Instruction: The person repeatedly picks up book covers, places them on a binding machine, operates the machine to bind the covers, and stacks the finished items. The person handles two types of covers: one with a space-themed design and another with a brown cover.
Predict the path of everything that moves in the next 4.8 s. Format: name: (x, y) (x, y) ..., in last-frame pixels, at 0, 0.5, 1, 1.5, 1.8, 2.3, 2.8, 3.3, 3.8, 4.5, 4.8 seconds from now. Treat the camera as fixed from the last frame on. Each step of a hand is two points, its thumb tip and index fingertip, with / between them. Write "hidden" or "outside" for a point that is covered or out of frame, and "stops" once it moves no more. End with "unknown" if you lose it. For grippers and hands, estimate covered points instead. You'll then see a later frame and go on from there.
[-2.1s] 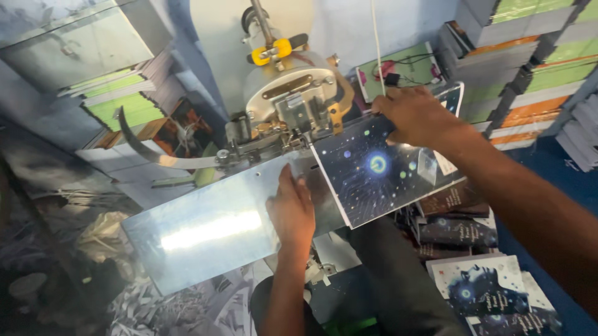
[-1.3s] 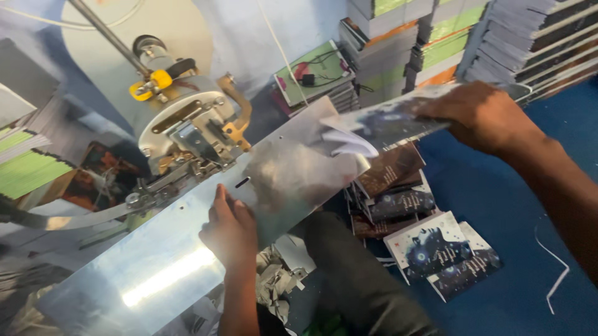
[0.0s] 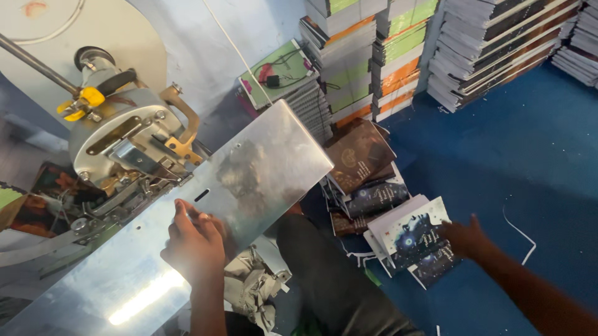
left hand: (204, 218)/(178, 203) (207, 219)/(182, 202) (207, 217)/(182, 200) (202, 232)/(190, 222) (184, 261)/(173, 262) outside outside outside outside outside outside
right hand: (451, 250)/(435, 230) (394, 164)/(390, 132) (285, 170)/(275, 137) (219, 203)/(207, 181) (189, 229)/(171, 214) (123, 266)/(89, 250) (87, 294)/(50, 267) (88, 297)/(50, 273) (91, 294)/(55, 269) outside outside

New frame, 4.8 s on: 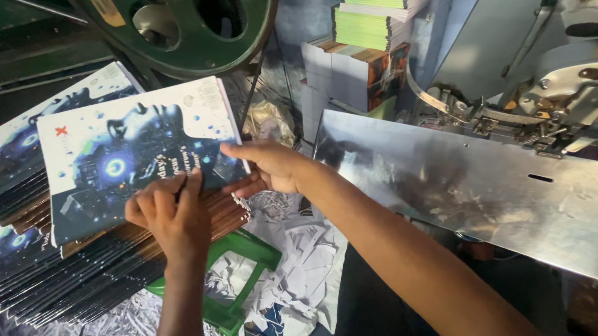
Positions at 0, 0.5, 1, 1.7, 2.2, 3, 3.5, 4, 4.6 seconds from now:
space-themed notebook: (140, 159) (230, 164) (339, 180) (399, 192) (397, 188) (341, 174) (317, 171) (334, 135) (365, 160)
left hand: (195, 179)/(198, 172) (259, 213)/(253, 191) (290, 157)/(283, 131) (333, 164)/(323, 147) (314, 175)/(312, 181) (276, 223)/(275, 208) (225, 193)/(235, 180) (254, 126)/(259, 118) (313, 121)/(312, 119)
right hand: (227, 146)/(221, 156) (303, 180)/(294, 174) (400, 203)/(386, 193) (461, 223)/(442, 211) (464, 223)/(445, 208) (447, 247)/(427, 196) (385, 228)/(378, 225) (388, 158)/(379, 151) (424, 146)/(428, 163)

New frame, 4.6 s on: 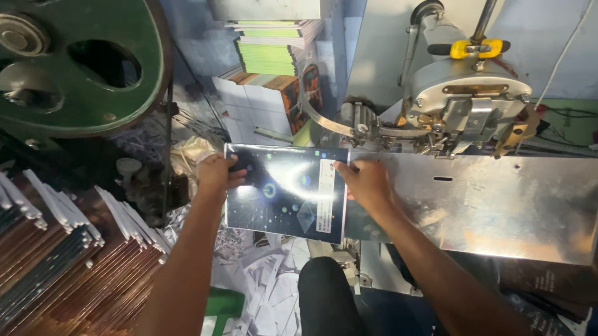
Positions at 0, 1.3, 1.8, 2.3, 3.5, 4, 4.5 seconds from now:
space-themed notebook: (286, 191) (365, 198) (394, 198) (399, 200) (444, 206) (471, 206) (495, 206)
left hand: (234, 159)/(232, 158) (308, 159)/(301, 161) (337, 159)/(329, 163) (342, 161)/(333, 169) (379, 181)/(376, 163) (403, 181)/(401, 164) (422, 185)/(422, 165)
right hand: (337, 166)/(345, 180) (427, 167)/(435, 178) (461, 171)/(491, 148) (469, 183)/(475, 152) (520, 187)/(526, 154) (466, 174)/(472, 149) (483, 175)/(488, 148)

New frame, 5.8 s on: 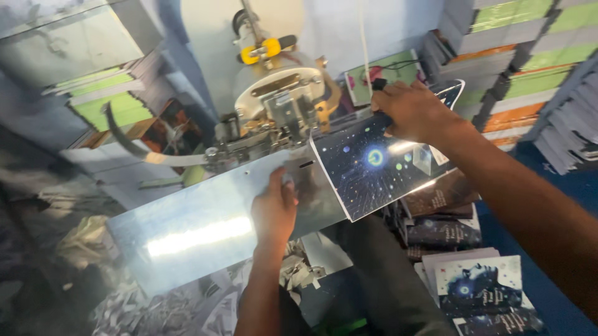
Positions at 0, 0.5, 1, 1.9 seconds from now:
space-themed notebook: (388, 154) (446, 133) (527, 181) (484, 274)
left hand: (287, 185)/(285, 169) (297, 189)/(290, 182) stops
right hand: (387, 135)/(377, 110) (469, 140)/(453, 129) (551, 195)/(541, 189) (524, 292)/(512, 263)

